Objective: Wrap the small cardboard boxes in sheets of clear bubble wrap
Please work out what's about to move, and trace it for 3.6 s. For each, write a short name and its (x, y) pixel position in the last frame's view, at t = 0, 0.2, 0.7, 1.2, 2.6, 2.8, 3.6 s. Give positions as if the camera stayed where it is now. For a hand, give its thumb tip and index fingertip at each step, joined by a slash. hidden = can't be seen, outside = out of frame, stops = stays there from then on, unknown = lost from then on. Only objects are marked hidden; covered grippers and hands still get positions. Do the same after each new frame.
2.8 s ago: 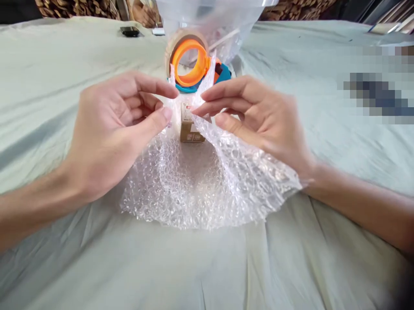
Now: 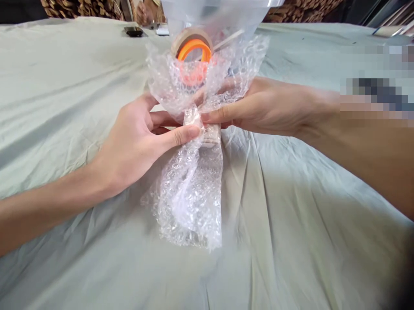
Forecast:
clear bubble wrap sheet: (196, 146) (198, 159) (205, 174) (200, 182) (204, 114) (189, 118) (186, 128)
left hand: (209, 129)/(195, 102) (202, 125)/(212, 118) (201, 135)/(215, 126) (171, 147)/(210, 122) (190, 119)/(189, 97) (197, 115)/(187, 99) (178, 122)/(189, 92)
right hand: (187, 115)/(190, 97) (177, 117)/(190, 107) (210, 116)/(219, 116) (233, 140)/(198, 113) (213, 147)/(218, 135) (210, 155)/(189, 150) (213, 151)/(187, 142)

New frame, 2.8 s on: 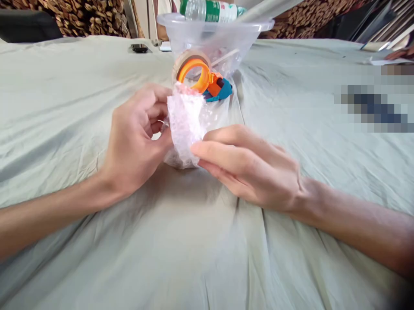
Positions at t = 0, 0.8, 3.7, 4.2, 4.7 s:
clear bubble wrap sheet: (190, 127) (187, 136) (205, 160) stops
left hand: (197, 125)/(188, 112) (180, 131)/(190, 108) (200, 171)/(204, 150) (202, 165)/(206, 151) (202, 156)/(205, 146)

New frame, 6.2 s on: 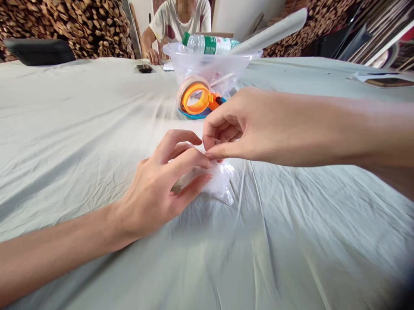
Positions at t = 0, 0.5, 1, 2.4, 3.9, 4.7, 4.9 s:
clear bubble wrap sheet: (212, 179) (212, 173) hidden (212, 177) (202, 172) (199, 145) (200, 141)
left hand: (204, 170)/(209, 169) (201, 174)/(196, 185) unknown
right hand: (198, 155)/(216, 158) (187, 145)/(206, 155) (194, 148)/(199, 154) (188, 144)/(217, 160) (206, 158)/(194, 158) (211, 160)/(204, 137) (214, 156)/(210, 133)

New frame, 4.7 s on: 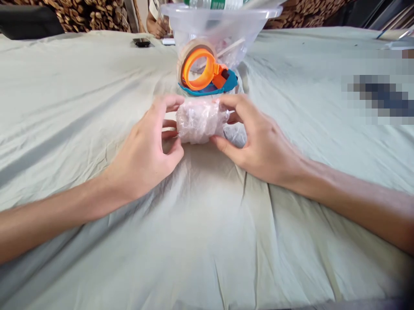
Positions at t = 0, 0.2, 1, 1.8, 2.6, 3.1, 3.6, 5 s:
clear bubble wrap sheet: (201, 120) (203, 115) (205, 131) (208, 127) (193, 125) (187, 119) (186, 121) (190, 125)
strip of clear tape: hidden hidden hidden hidden (216, 130) (337, 194) hidden hidden
left hand: (179, 141)/(186, 107) (180, 136)/(177, 111) (184, 144)/(213, 102) (178, 142)/(213, 114) (186, 122)/(196, 101) (182, 118)/(188, 101) (190, 121)/(185, 100) (183, 113)/(182, 94)
right hand: (215, 138)/(207, 109) (218, 134)/(214, 104) (213, 121)/(199, 95) (225, 111)/(210, 116) (227, 135)/(223, 147) (303, 199)/(336, 184) unknown

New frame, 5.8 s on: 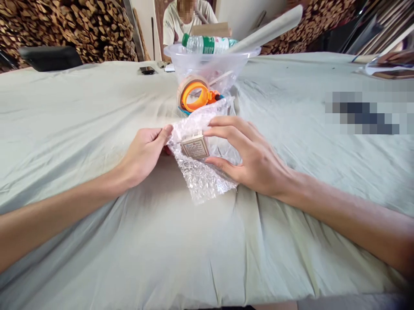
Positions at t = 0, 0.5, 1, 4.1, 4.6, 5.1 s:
clear bubble wrap sheet: (202, 153) (199, 137) (215, 157) (205, 164) stops
small brown and white cardboard box: (195, 146) (202, 143) hidden (261, 129) stops
left hand: (176, 119)/(164, 147) (186, 148)/(204, 149) (185, 166)/(201, 148) (188, 166)/(190, 149) (190, 167)/(191, 150) (191, 161)/(191, 145)

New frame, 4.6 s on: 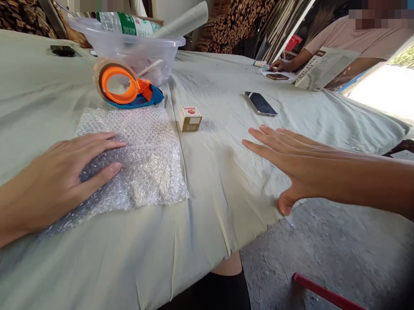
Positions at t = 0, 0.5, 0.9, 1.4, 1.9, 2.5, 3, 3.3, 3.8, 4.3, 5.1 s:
clear bubble wrap sheet: (133, 159) (133, 159) (134, 161) (138, 169) stops
small brown and white cardboard box: (190, 119) (190, 119) (190, 119) (190, 119) (189, 116) (180, 109) stops
strip of clear tape: (289, 220) (271, 200) hidden hidden hidden hidden hidden hidden hidden hidden hidden
left hand: (116, 165)/(123, 146) (113, 159)/(121, 140) (117, 163)/(120, 135) (101, 160)/(107, 119) (102, 175)/(112, 147) (86, 165)/(102, 138) (91, 166)/(96, 141) (95, 168)/(105, 145) (99, 172)/(106, 148) (98, 175)/(106, 149) (108, 189)/(113, 151)
right hand: (264, 200)/(241, 141) (219, 166)/(210, 130) (141, 161)/(129, 136) (153, 119)/(124, 93) (177, 128)/(176, 99) (184, 106)/(181, 85) (181, 93)/(181, 89) (176, 97)/(179, 97) (174, 102)/(177, 99) (175, 104)/(177, 100) (178, 117)/(175, 94)

